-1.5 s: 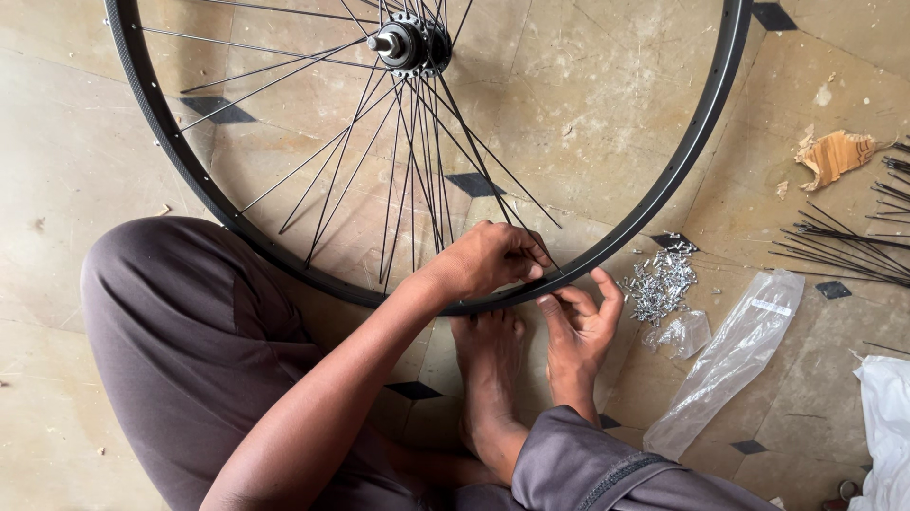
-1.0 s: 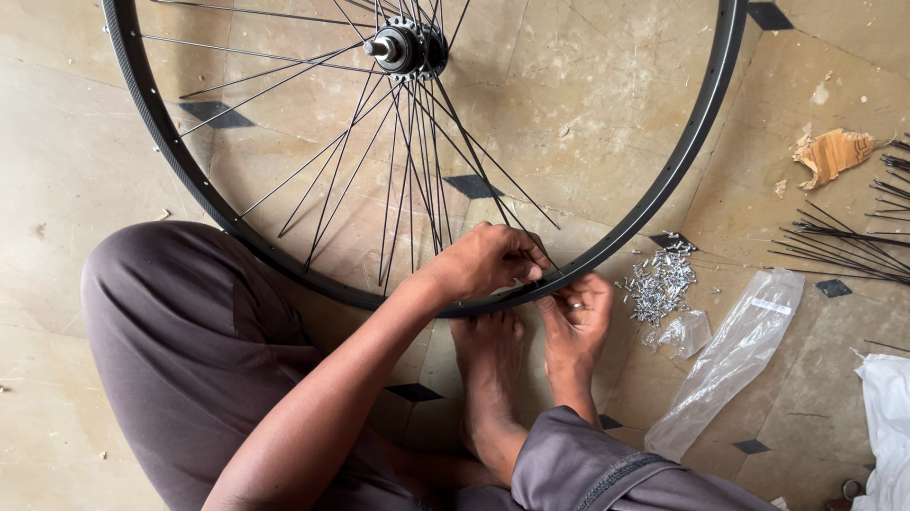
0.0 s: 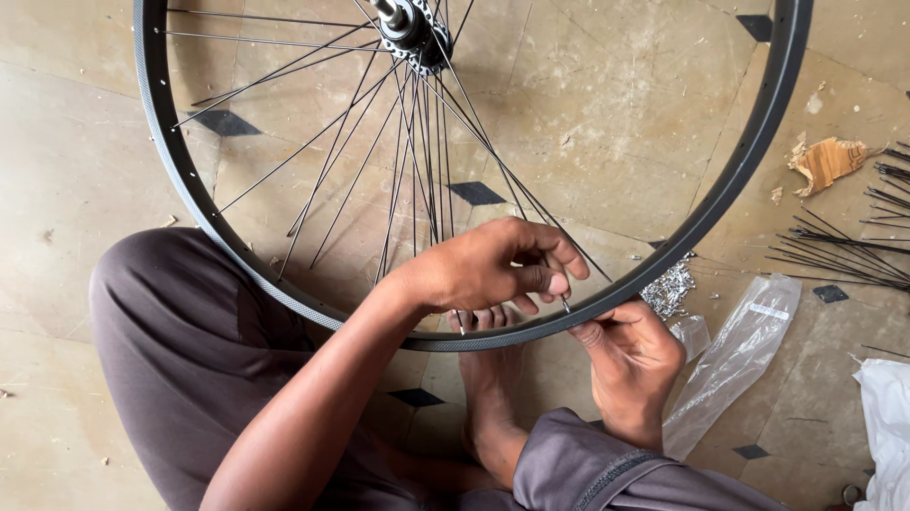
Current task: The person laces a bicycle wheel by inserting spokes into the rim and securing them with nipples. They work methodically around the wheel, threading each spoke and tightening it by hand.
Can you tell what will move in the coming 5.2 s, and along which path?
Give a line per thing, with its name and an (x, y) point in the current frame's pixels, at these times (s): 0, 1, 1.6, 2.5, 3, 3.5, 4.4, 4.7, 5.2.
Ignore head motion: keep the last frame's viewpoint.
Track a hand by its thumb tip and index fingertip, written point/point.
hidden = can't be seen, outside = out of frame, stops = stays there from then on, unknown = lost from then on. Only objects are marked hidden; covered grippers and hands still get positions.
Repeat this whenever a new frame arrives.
left hand: (564, 284)/(580, 275) (567, 303)/(579, 272) (562, 295)/(566, 271) (549, 302)/(560, 271) (547, 301)/(564, 285) (568, 307)/(577, 276) (463, 309)/(463, 309) (477, 303)/(444, 300) (524, 246)/(522, 263)
right hand: (580, 320)/(592, 311) (581, 331)/(593, 315) (578, 333)/(589, 315) (579, 335)/(593, 319) (553, 313)/(559, 303) (567, 330)/(577, 316) (627, 272)/(634, 261) (626, 259)/(628, 255) (545, 300)/(569, 284)

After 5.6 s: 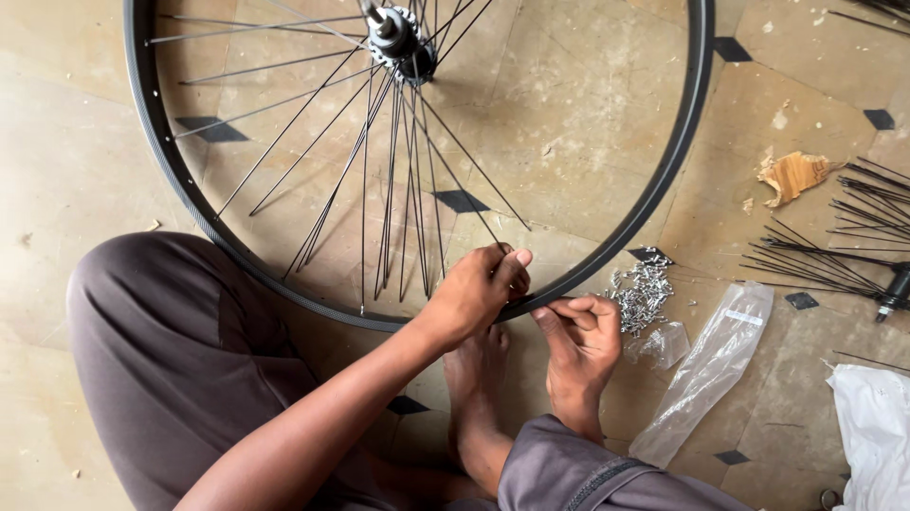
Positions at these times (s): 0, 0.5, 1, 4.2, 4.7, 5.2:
black bicycle wheel with hub and spokes: (402, 45) (409, 41) (420, 43) (472, 105) (473, 97) (472, 88)
left hand: (525, 251)/(514, 287) (545, 273)/(531, 311) (533, 292)/(518, 290) unknown
right hand: (541, 313)/(573, 304) (551, 332)/(594, 312) (538, 315)/(549, 288) outside outside outside

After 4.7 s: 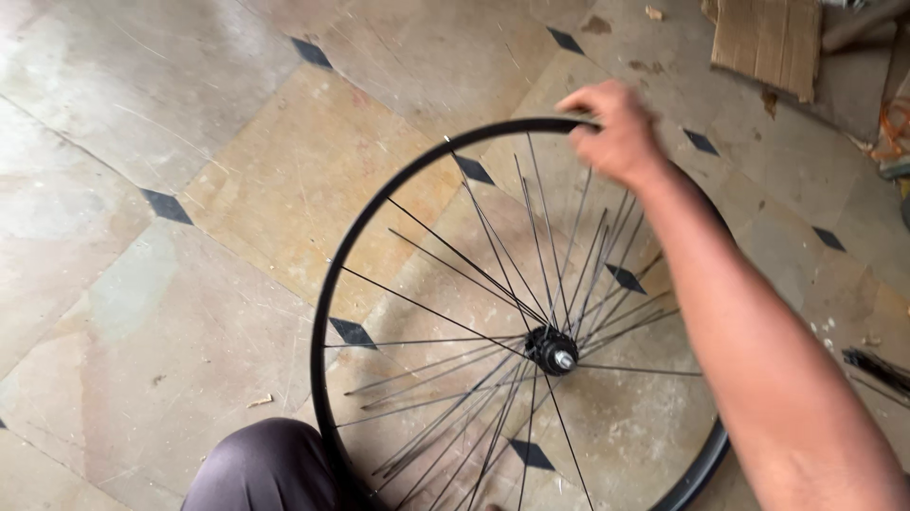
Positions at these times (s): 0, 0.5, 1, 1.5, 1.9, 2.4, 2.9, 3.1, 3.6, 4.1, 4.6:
black bicycle wheel with hub and spokes: (552, 351) (557, 348) (567, 348) (566, 347) (591, 348) (588, 343) (603, 334) (605, 344) stops
right hand: (574, 129)/(559, 106) (524, 135)/(495, 117) (482, 138)/(453, 133) (413, 164)/(377, 170) (454, 168)/(431, 173) (410, 209)/(378, 223) (375, 290)/(367, 312) (376, 321)/(354, 331) (370, 372)/(361, 404) (356, 381)/(360, 400) unknown

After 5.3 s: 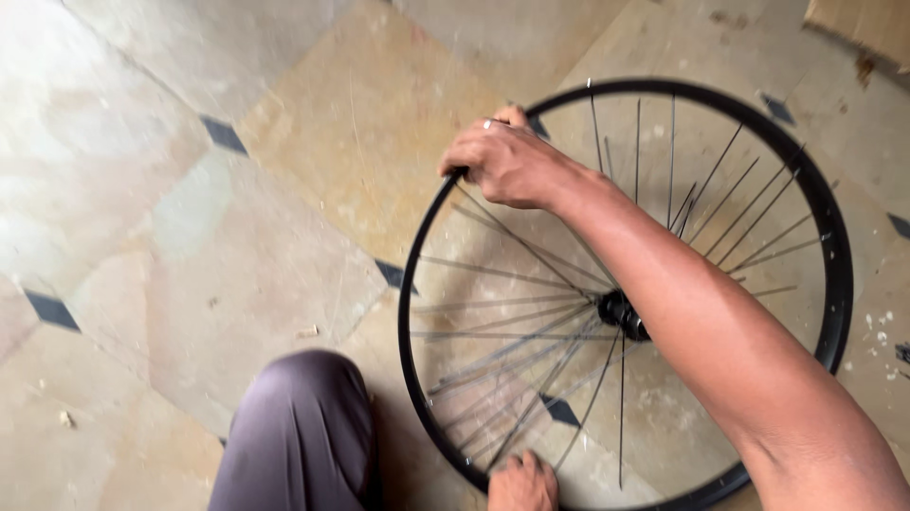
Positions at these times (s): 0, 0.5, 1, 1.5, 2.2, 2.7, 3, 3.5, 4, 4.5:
left hand: (553, 465)/(542, 459) (536, 440)/(524, 435) (535, 448)/(523, 444) (534, 455)/(521, 452) (538, 449)/(525, 446) (539, 450)/(527, 446) (530, 446)/(522, 442) (527, 470)/(518, 451) (531, 474)/(519, 457) (529, 447)/(518, 441)
right hand: (458, 166)/(427, 174) (519, 121)/(484, 119) (563, 100)/(528, 95) (612, 100)/(588, 74) (686, 111)/(665, 81) (743, 134)/(728, 106) (740, 147)/(741, 113) (738, 147)/(742, 110) (692, 107)/(681, 77) (674, 108)/(667, 83)

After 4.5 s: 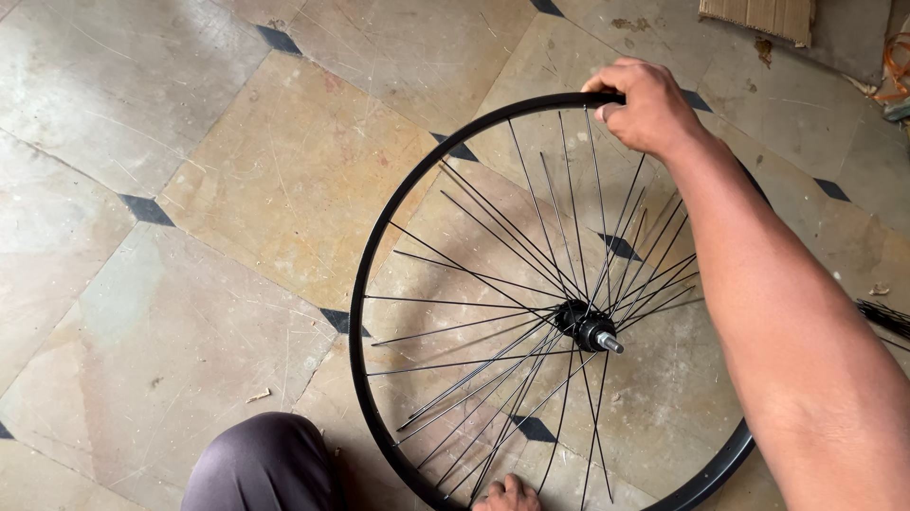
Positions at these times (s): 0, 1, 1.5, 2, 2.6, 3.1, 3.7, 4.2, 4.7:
black bicycle wheel with hub and spokes: (584, 325) (591, 324) (591, 323) (591, 322) (592, 322) (599, 325) (604, 328) (621, 323) (604, 299)
left hand: (526, 467)/(514, 463) (541, 506)/(530, 496) outside/(530, 501) outside/(532, 503) outside/(534, 501) outside/(531, 502) outside/(532, 504) outside/(532, 505) (524, 495)/(525, 481)
right hand: (594, 112)/(583, 90) (481, 141)/(442, 139) (432, 187)/(389, 200) (402, 193)/(381, 216) (404, 194)/(389, 216) (556, 109)/(519, 93) (532, 117)/(519, 100) unknown

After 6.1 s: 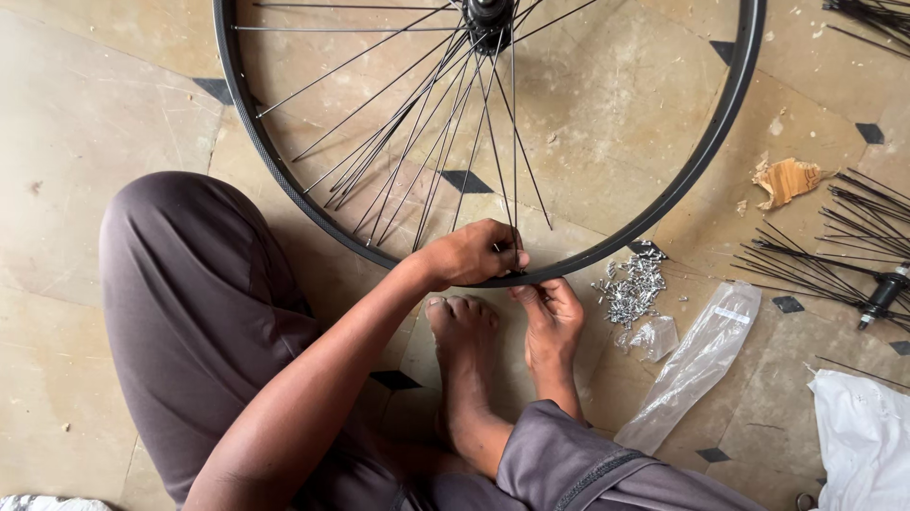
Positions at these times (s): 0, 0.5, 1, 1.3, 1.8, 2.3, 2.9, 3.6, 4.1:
black bicycle wheel with hub and spokes: (489, 20) (496, 17) (496, 10) (495, 11) (495, 11) (487, 11) (477, 12) (474, 12) (468, 13)
left hand: (528, 260)/(514, 262) (540, 263)/(522, 272) (535, 278)/(542, 268) (541, 274)/(528, 232) (542, 275)/(531, 224) (530, 278)/(526, 212) (514, 276)/(511, 225) (511, 272)/(507, 229) (493, 266)/(478, 226)
right hand: (519, 283)/(524, 274) (538, 288)/(549, 287) (546, 297)/(559, 291) (549, 302)/(559, 295) (548, 301)/(556, 293) (535, 302)/(544, 292) (513, 302)/(514, 294) (509, 299)/(513, 294) (506, 298)/(498, 291)

